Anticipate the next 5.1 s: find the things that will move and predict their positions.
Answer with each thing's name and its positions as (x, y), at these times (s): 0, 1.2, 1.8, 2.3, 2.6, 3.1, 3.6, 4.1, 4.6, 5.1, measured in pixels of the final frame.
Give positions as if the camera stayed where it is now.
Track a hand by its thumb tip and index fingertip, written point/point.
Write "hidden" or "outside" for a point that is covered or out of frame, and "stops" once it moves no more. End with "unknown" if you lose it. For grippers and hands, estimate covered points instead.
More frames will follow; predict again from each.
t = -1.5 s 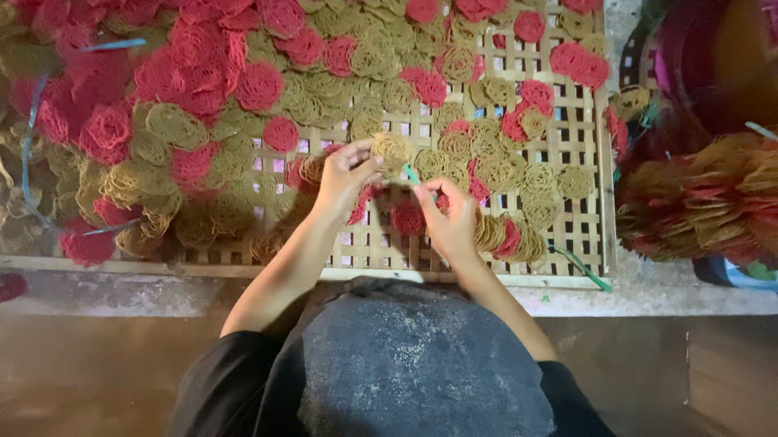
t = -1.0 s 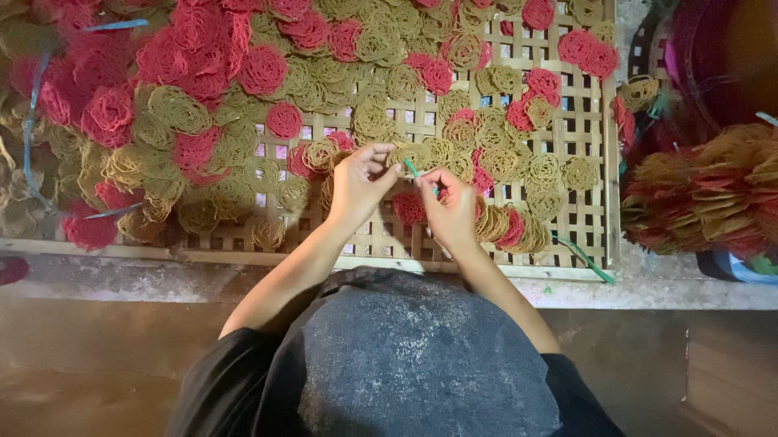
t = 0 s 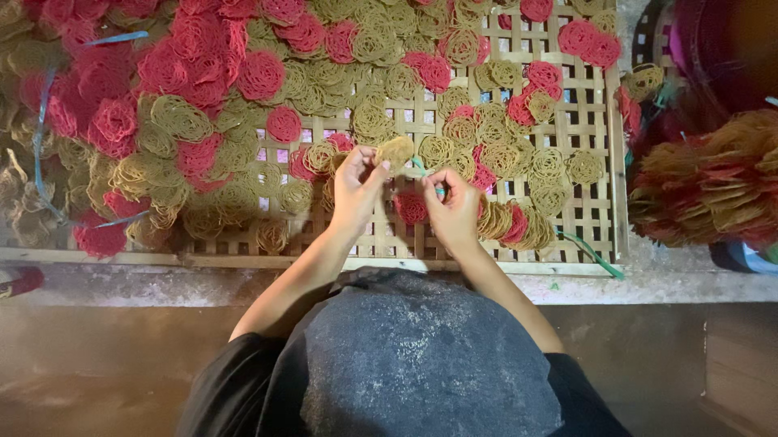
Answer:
tan coiled cracker: (394, 153) (403, 166) (409, 168) (421, 183) (440, 207) hidden hidden hidden hidden hidden
tan coiled cracker: hidden hidden hidden hidden hidden (320, 157) (364, 155) (382, 162) stops
left hand: (389, 160)/(383, 156) (388, 169)/(393, 153) (396, 170)/(405, 154) (403, 179)/(421, 176) (433, 189)/(442, 179) (318, 159)/(310, 139) (351, 155)/(363, 141) (372, 165)/(373, 152) (376, 168)/(380, 157) (377, 168)/(381, 156)
right hand: (423, 179)/(425, 188) (420, 189)/(426, 198) (419, 185)/(425, 193) (421, 192)/(426, 192) (458, 194)/(464, 170) (439, 188)/(437, 187) (405, 185)/(409, 189) (404, 184)/(409, 189) (408, 179)/(408, 179) (406, 180)/(404, 184)

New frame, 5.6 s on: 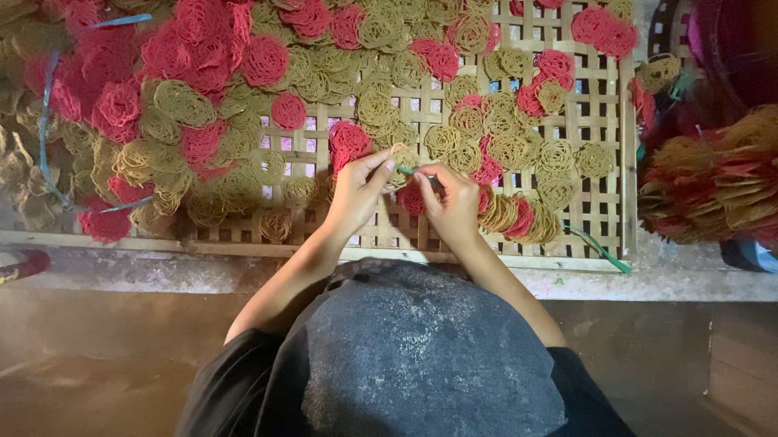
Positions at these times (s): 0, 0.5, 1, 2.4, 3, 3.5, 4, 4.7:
green string with threaded crackers: (507, 214) (507, 212) (505, 211) (504, 210) (499, 206) (507, 204) (527, 207) (517, 206)
tan coiled cracker: (399, 164) (400, 165) (401, 165) (409, 163) (406, 178) (439, 184) hidden hidden
tan coiled cracker: hidden hidden hidden hidden hidden hidden (396, 99) (388, 119)
left hand: (391, 164)/(397, 148) (393, 162)/(398, 149) (395, 165)/(402, 150) (403, 177)/(408, 153) (390, 172)/(397, 167) (425, 170)/(429, 160) (394, 114)/(412, 76) (372, 123)/(385, 97)
right hand: (418, 174)/(420, 174) (417, 176)/(421, 177) (411, 174)/(417, 170) (419, 167)/(421, 176) (436, 166)/(438, 146) (432, 178)/(430, 172) (475, 171)/(470, 169) (425, 169)/(426, 176)

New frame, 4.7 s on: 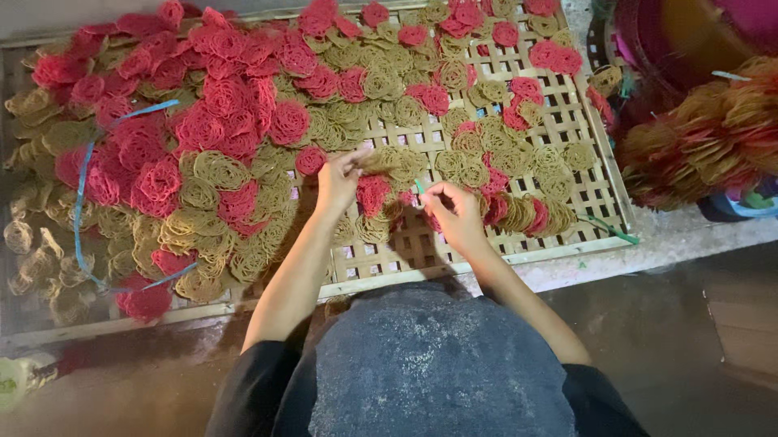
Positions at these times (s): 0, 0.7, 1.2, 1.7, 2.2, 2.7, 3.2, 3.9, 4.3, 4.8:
green string with threaded crackers: (515, 214) (509, 216) (512, 217) (513, 217) (507, 224) stops
tan coiled cracker: (378, 160) (391, 188) (424, 196) (450, 219) hidden hidden hidden hidden hidden hidden
tan coiled cracker: hidden hidden hidden hidden (393, 110) (406, 171) (419, 190) hidden hidden hidden
tan coiled cracker: hidden hidden hidden hidden hidden hidden hidden hidden (364, 92) (395, 189)
left hand: (364, 166)/(373, 141) (389, 192)/(397, 194) (415, 198)/(416, 186) (443, 199)/(451, 180) (405, 126)/(402, 95) (398, 161)/(404, 151) (416, 191)/(429, 180) (396, 140)/(404, 122) (373, 87)/(364, 78) (384, 193)/(393, 180)
right hand: (424, 197)/(425, 204) (413, 202)/(415, 203) (443, 197)/(444, 188) (451, 202)/(446, 200) (439, 214)/(434, 212) (430, 204)/(429, 208) (425, 203)/(423, 208) (452, 212)/(447, 215) (436, 211)/(433, 216) (424, 204)/(425, 203)

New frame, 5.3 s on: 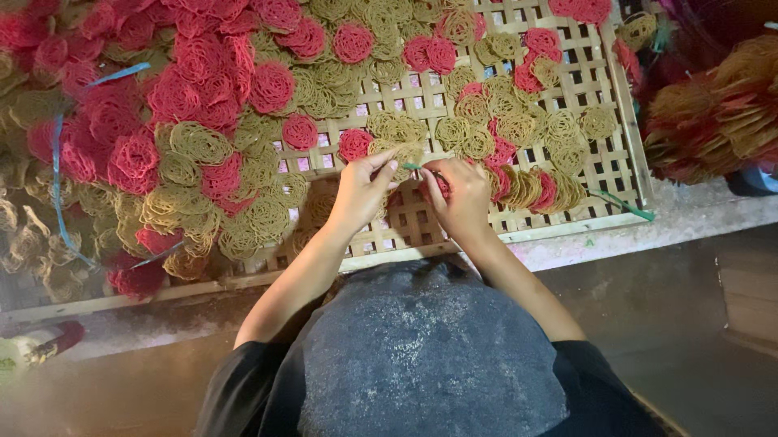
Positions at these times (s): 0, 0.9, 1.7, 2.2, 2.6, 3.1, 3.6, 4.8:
tan coiled cracker: (404, 159) (409, 165) (426, 181) hidden hidden hidden hidden hidden
red coiled cracker: (270, 87) (270, 87) (270, 87) (270, 87) (271, 87) (400, 168) (409, 165) (408, 166)
left hand: (394, 164)/(401, 149) (400, 168)/(407, 154) (414, 173)/(426, 165) (330, 109)/(330, 73) (263, 105)/(263, 87) (392, 170)/(403, 148) (404, 181)/(416, 155) (401, 179)/(409, 151)
right hand: (425, 172)/(427, 171) (416, 180)/(421, 176) (460, 181)/(458, 150) (463, 174)/(457, 171) (448, 175)/(444, 175) (418, 180)/(423, 182) (415, 178)/(423, 179) (417, 187)/(422, 184)

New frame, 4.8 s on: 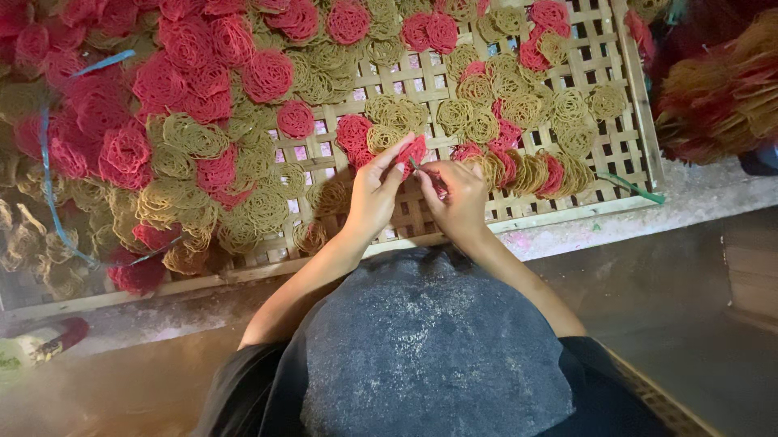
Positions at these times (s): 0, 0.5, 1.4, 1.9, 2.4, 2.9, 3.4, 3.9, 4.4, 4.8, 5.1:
red coiled cracker: (411, 154) (414, 160) (445, 176) hidden hidden hidden hidden hidden hidden hidden hidden
red coiled cracker: (294, 119) (294, 119) (294, 119) (299, 112) (391, 152) (410, 155) stops
left hand: (403, 166)/(411, 138) (405, 174)/(419, 147) (420, 151)/(428, 132) (315, 120)/(297, 94) (370, 147)/(389, 141) (388, 157)/(405, 146) (389, 158)/(407, 146) (388, 158)/(406, 148) (396, 165)/(409, 151) (393, 172)/(410, 154) (406, 164)/(416, 150)
right hand: (420, 175)/(425, 171) (422, 169)/(427, 168) (454, 161)/(451, 160) (460, 156)/(455, 154) (428, 173)/(430, 172) (435, 168)/(430, 175) (433, 166)/(437, 168) (429, 170)/(436, 162) (429, 162)/(435, 162) (428, 168)/(432, 163) (432, 167)/(429, 153)

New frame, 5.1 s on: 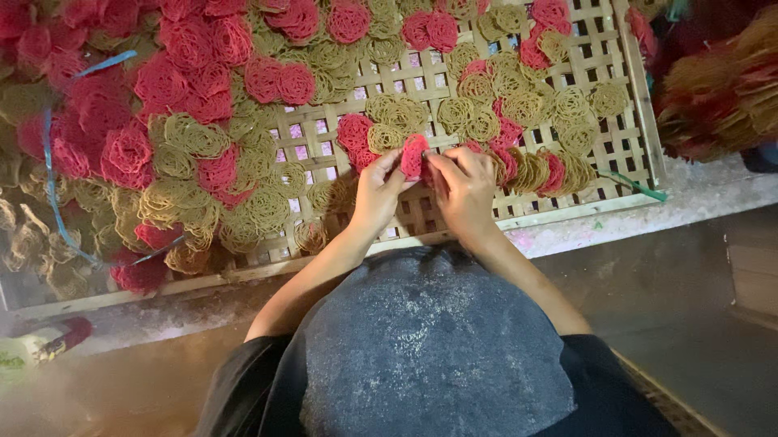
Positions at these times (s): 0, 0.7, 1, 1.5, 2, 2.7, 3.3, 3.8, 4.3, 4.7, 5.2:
red coiled cracker: (413, 157) (417, 158) (416, 160) (397, 162) (401, 159) stops
left hand: (407, 165)/(417, 151) (407, 164)/(418, 153) (408, 165)/(420, 150) (395, 166)/(400, 148) (395, 168)/(396, 143) (402, 173)/(399, 137) (418, 176)/(417, 160) (415, 175)/(413, 171) (408, 177)/(402, 134) stops
right hand: (433, 168)/(430, 154) (445, 165)/(438, 156) (441, 170)/(433, 159) (431, 167)/(431, 160) (427, 167)/(431, 163) (423, 175)/(424, 166) (431, 171)/(432, 166) (428, 176)/(428, 170) (424, 179)/(423, 169) stops

